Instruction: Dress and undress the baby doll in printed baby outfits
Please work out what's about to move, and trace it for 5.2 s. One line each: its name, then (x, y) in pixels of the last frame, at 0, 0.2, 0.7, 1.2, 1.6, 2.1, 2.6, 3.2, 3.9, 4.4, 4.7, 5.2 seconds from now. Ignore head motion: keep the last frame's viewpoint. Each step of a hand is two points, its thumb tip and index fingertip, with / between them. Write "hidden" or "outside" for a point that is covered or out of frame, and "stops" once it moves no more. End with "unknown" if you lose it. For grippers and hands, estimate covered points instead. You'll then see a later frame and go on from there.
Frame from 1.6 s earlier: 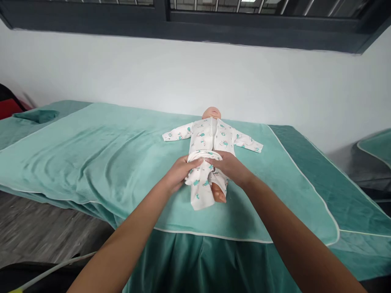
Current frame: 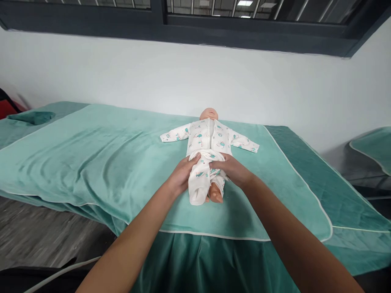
white printed baby pants: (203, 176) (206, 179) (214, 198) (206, 205) (206, 204) (199, 190) (195, 175) (195, 173) (204, 175) stops
white printed baby shirt: (209, 135) (209, 135) (209, 135) (209, 135) (209, 135) (209, 135) (209, 135) (209, 135) (213, 131) (238, 137) (238, 144) (238, 146)
baby doll: (208, 143) (208, 143) (208, 150) (209, 151) (208, 151) (207, 151) (207, 148) stops
left hand: (203, 153)/(207, 155) (205, 159)/(209, 162) (211, 193)/(206, 181) (193, 200)/(193, 199) (193, 190)/(195, 193) (186, 168)/(187, 173) (190, 149)/(186, 159) (187, 148)/(183, 157) (202, 154)/(204, 146) (171, 132)/(171, 136) (162, 142)/(161, 145) (168, 152)/(172, 146)
right hand: (207, 164)/(205, 160) (206, 162)/(204, 160) (204, 178)/(204, 177) (206, 181)/(204, 180) (208, 183)/(212, 188) (203, 175)/(206, 181) (207, 165)/(205, 165) (203, 164)/(203, 161) (213, 150)/(212, 153) (256, 145)/(255, 144) (262, 163)/(260, 158) (258, 163)/(256, 159)

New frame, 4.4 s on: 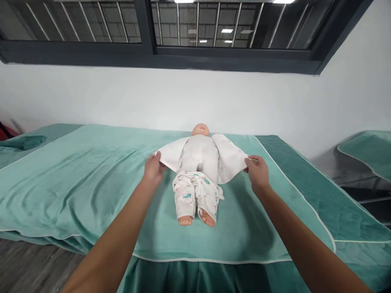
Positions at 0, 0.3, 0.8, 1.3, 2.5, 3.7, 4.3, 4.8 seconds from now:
white printed baby pants: (197, 192) (197, 192) (197, 192) (197, 192) (197, 196) (197, 188) (200, 188) (200, 183)
white printed baby shirt: (225, 155) (227, 160) (227, 162) (227, 162) (230, 156) stops
left hand: (162, 151)/(163, 155) (154, 161)/(153, 164) (160, 171)/(165, 163) (170, 177)/(173, 181) (178, 189)/(179, 189) (178, 170)/(176, 171) (184, 163)/(185, 166) (190, 163)/(187, 163)
right hand: (246, 158)/(246, 157) (254, 175)/(252, 170) (251, 176)/(249, 171) (241, 181)/(235, 184) (218, 189)/(221, 187) (215, 167)/(217, 171) (219, 165)/(217, 165) (220, 164)/(218, 164)

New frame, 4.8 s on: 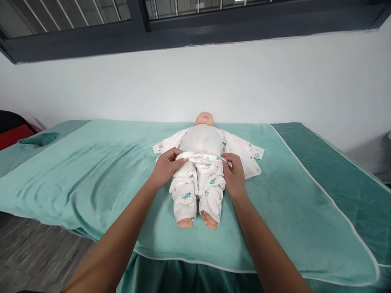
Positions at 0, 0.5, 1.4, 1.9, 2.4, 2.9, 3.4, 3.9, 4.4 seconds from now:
left hand: (187, 159)/(184, 159) (189, 144)/(185, 146) (186, 145)/(194, 148) unknown
right hand: (223, 161)/(221, 160) (221, 145)/(224, 149) (214, 154)/(212, 150) (211, 154)/(211, 142) (213, 153)/(214, 146) (213, 152)/(213, 147) (218, 150)/(216, 149) (221, 147)/(222, 145) (214, 148)/(218, 145)

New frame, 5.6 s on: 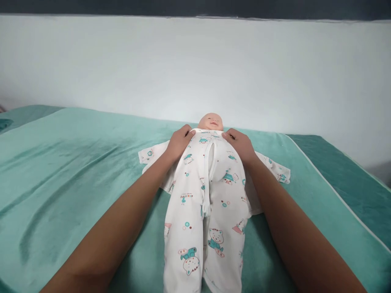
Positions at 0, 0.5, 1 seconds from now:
left hand: (194, 131)/(190, 137) (195, 137)/(205, 134) (190, 158)/(193, 140)
right hand: (224, 134)/(228, 142) (222, 137)/(216, 136) (229, 157)/(222, 145)

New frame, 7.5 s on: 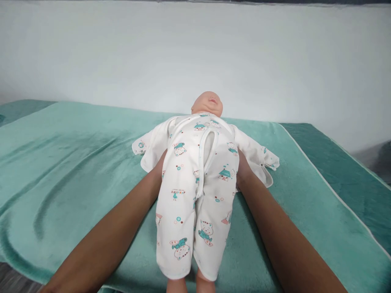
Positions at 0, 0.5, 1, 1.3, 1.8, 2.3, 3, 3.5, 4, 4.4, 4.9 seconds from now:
white printed baby pants: hidden (199, 185) (199, 185) (201, 185) (196, 182) (196, 190) (192, 203) (199, 187) (200, 201) (198, 202) (200, 205)
baby doll: hidden (202, 156) (201, 155) (203, 154) (199, 158) (201, 166) stops

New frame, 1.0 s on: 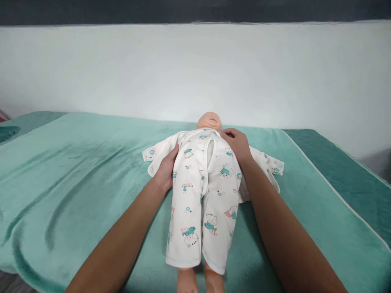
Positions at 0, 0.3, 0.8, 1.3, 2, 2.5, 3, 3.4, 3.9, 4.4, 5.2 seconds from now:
white printed baby pants: (205, 194) (207, 193) (203, 190) (203, 199) (200, 212) (206, 195) (209, 210) (206, 211) (208, 213) (204, 200) (209, 197)
baby doll: (206, 163) (208, 162) (205, 166) (207, 174) (207, 174) (207, 174) (207, 174) (207, 174) (207, 174) (207, 174) (210, 171)
left hand: (182, 143)/(194, 148) (182, 142)/(194, 147) (180, 154)/(186, 154) (168, 266)/(174, 246) (154, 272)/(154, 267) (194, 267)/(207, 252) outside outside/(182, 274) outside (179, 196)/(186, 185) (192, 175)/(193, 163)
right hand: (221, 132)/(221, 136) (219, 130)/(222, 136) (231, 153)/(226, 143) (209, 280)/(203, 267) outside (222, 260)/(218, 256) outside outside outside (237, 206)/(227, 196) (231, 200)/(223, 198)

